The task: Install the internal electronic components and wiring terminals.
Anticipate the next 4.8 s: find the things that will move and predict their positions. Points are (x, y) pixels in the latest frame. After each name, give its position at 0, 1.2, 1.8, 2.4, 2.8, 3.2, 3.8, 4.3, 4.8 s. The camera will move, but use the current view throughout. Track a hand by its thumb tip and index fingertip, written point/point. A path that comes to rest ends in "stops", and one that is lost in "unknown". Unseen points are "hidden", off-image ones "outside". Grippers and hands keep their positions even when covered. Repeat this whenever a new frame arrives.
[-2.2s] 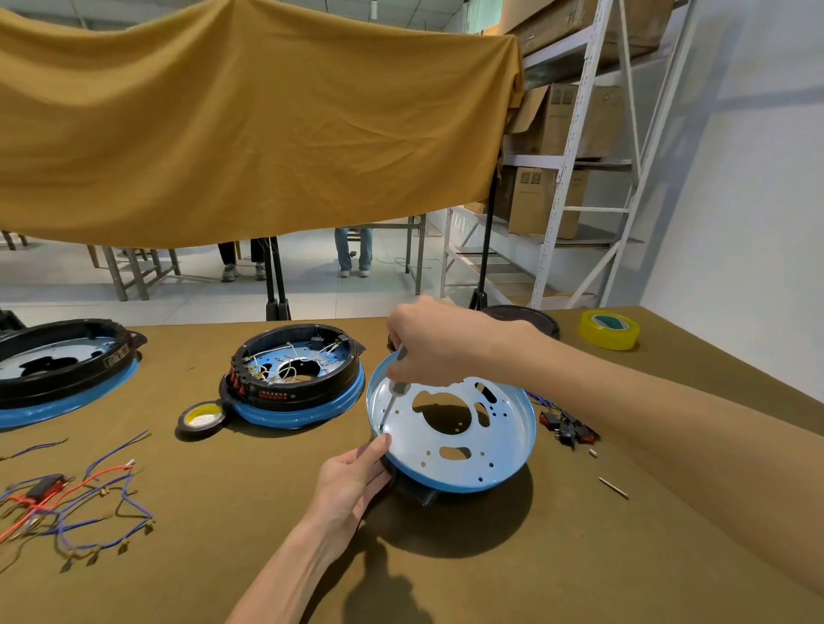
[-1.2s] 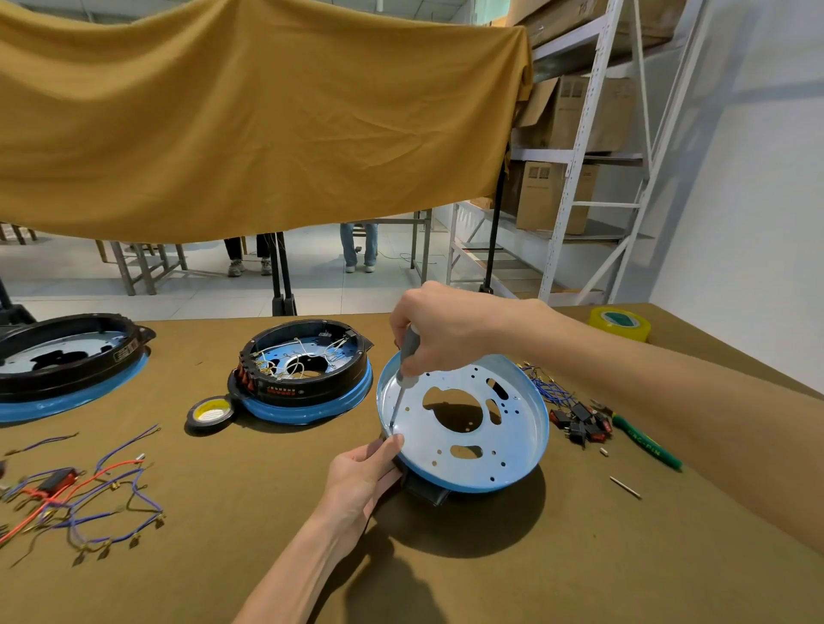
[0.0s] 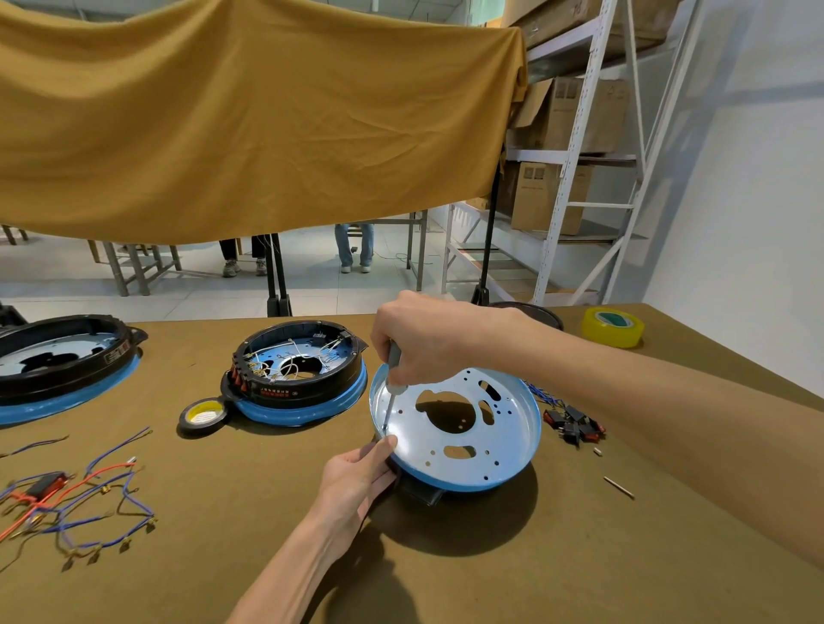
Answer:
round blue and black housing without wiring: (455, 422) (450, 420) (445, 419) (451, 425) (450, 423) (446, 427) (448, 422) (446, 418) (470, 410)
gray and white screwdriver: (393, 387) (556, 398) (587, 460) stops
long silver screw: (619, 488) hidden hidden (615, 484) (581, 452) (544, 447) (488, 439) hidden hidden
left hand: (394, 437)/(389, 440) (389, 430)/(389, 437) (394, 428)/(377, 427) (428, 445)/(414, 423) (464, 490)/(466, 468) (445, 501)/(443, 482) (413, 487)/(400, 451) (430, 479)/(422, 453) (398, 362)/(411, 395)
right hand: (391, 370)/(394, 366) (541, 396)/(559, 399) (602, 445)/(601, 440) (604, 474)/(611, 469) (583, 449)/(583, 453) (507, 412)/(487, 416) (491, 425)/(486, 419) (531, 386)/(507, 387) (572, 356)/(545, 352)

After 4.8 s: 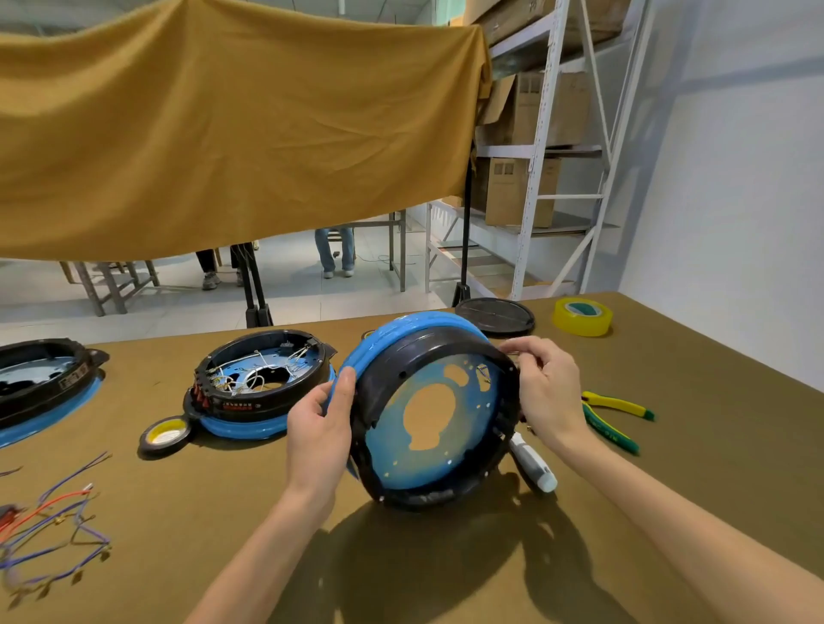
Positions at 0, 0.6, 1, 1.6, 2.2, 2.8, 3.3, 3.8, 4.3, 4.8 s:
round blue and black housing without wiring: (427, 410) (402, 464) (415, 469) (429, 468) stops
small metal nut: (560, 444) (560, 444) (560, 444) (541, 424) hidden hidden hidden hidden hidden hidden
left hand: (347, 368)/(366, 400) (313, 428)/(321, 458) (319, 431)/(332, 471) (336, 437)/(346, 421) (338, 439)/(347, 432) (343, 440)/(350, 432) (348, 446)/(353, 436) (352, 449)/(356, 438) stops
right hand: (526, 349)/(499, 347) (551, 442)/(550, 438) (582, 443)/(568, 435) (539, 427)/(542, 428) (377, 405)/(371, 407) (364, 411)/(351, 415) (360, 425)/(357, 422) (362, 431)/(359, 424) (363, 431)/(355, 425) (362, 430)/(366, 423)

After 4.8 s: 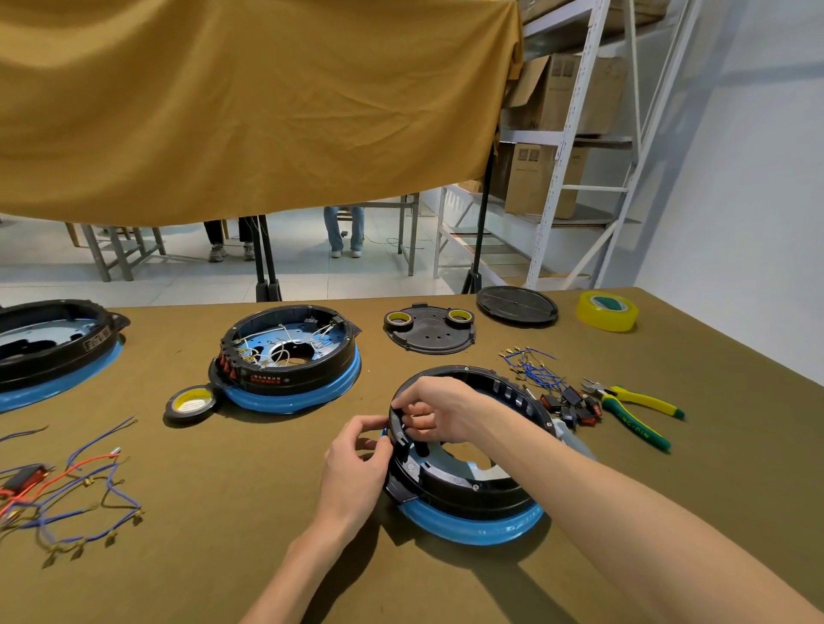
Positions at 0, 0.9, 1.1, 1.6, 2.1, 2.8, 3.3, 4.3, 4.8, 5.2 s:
round blue and black housing without wiring: (466, 455) (472, 428) (486, 425) (448, 370) (467, 421) (455, 411) stops
long silver screw: hidden hidden hidden hidden hidden (583, 446) (525, 436) (393, 412) hidden hidden
left hand: (385, 434)/(389, 418) (401, 461)/(422, 386) (433, 477)/(446, 400) (428, 361)/(385, 340) (397, 409)/(394, 444) (392, 405)/(381, 437) (396, 406)/(382, 437) (397, 410)/(385, 444) stops
right hand: (395, 411)/(398, 404) (448, 445)/(414, 402) (470, 445)/(450, 398) (521, 317)/(534, 290) (524, 382)/(526, 358) (582, 422)/(586, 424) (563, 386)/(565, 396) (395, 396)/(387, 393) (395, 411)/(386, 408) (395, 411)/(386, 409)

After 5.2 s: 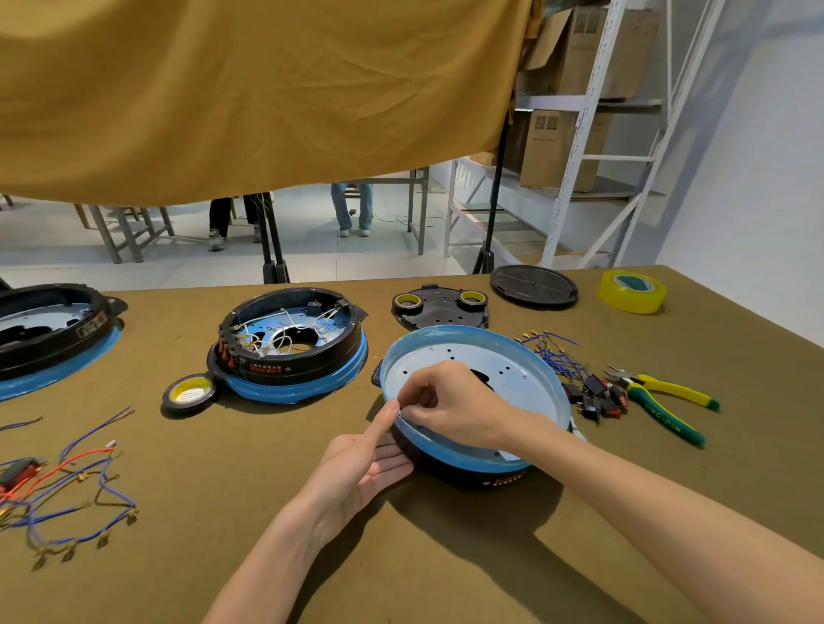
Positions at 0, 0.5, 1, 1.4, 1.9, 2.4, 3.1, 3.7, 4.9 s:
right hand: (404, 405)/(394, 402) (396, 406)/(400, 409) (395, 404)/(399, 410) (396, 398)/(398, 408) (399, 397)/(401, 409) (396, 398)/(399, 410) (398, 411)/(392, 402) (401, 402)/(387, 391) (578, 360)/(574, 363)

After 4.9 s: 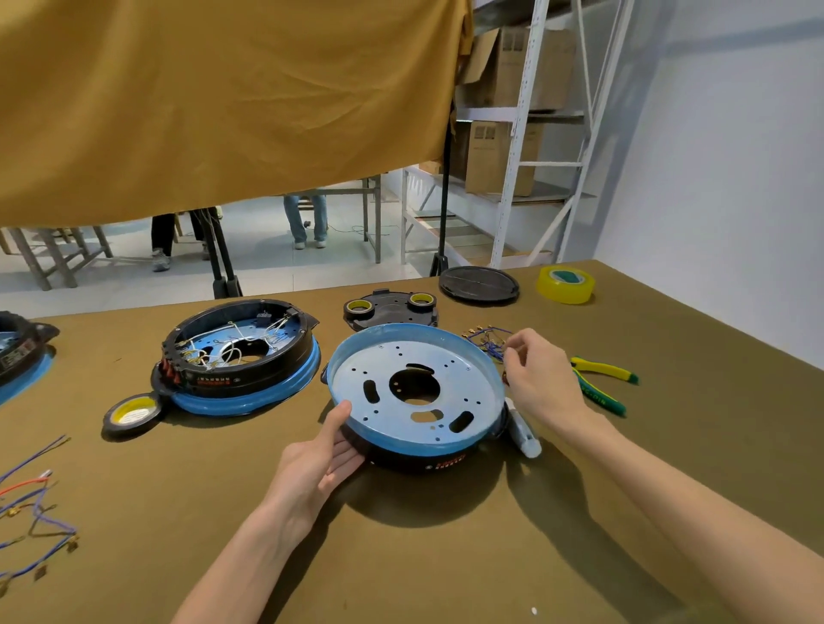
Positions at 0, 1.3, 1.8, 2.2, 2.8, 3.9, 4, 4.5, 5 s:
round blue and black housing without wiring: (415, 396) (409, 397) (411, 397) (415, 399) (423, 404) stops
gray and white screwdriver: (518, 423) (416, 398) (414, 393) (393, 387) (357, 341) (358, 342) (355, 340) (361, 346) (359, 350)
right hand: (510, 346)/(507, 349) (419, 395)/(425, 389) (418, 386)/(423, 378) (399, 387)/(397, 371) (329, 310)/(354, 302) (332, 303)/(348, 282) (345, 316)/(334, 280) (333, 305)/(349, 290) (333, 307)/(347, 286)

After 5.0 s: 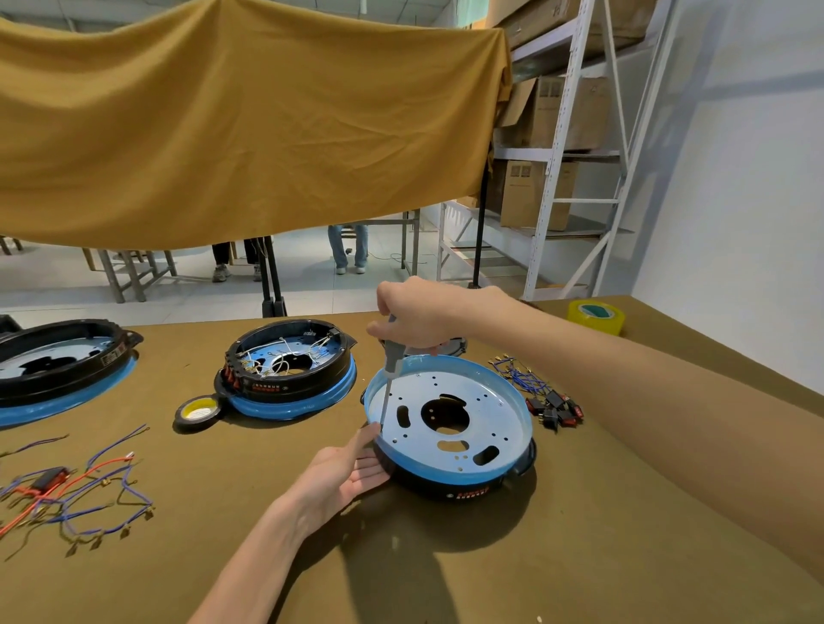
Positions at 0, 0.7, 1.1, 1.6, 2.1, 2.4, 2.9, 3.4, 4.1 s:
right hand: (371, 328)/(384, 311) (377, 337)/(381, 313) (376, 335)/(387, 317) (364, 346)/(386, 338) (383, 354)/(383, 339) (383, 352)/(385, 341) (383, 361)/(382, 344) (368, 358)/(375, 343) (373, 350)/(373, 338)

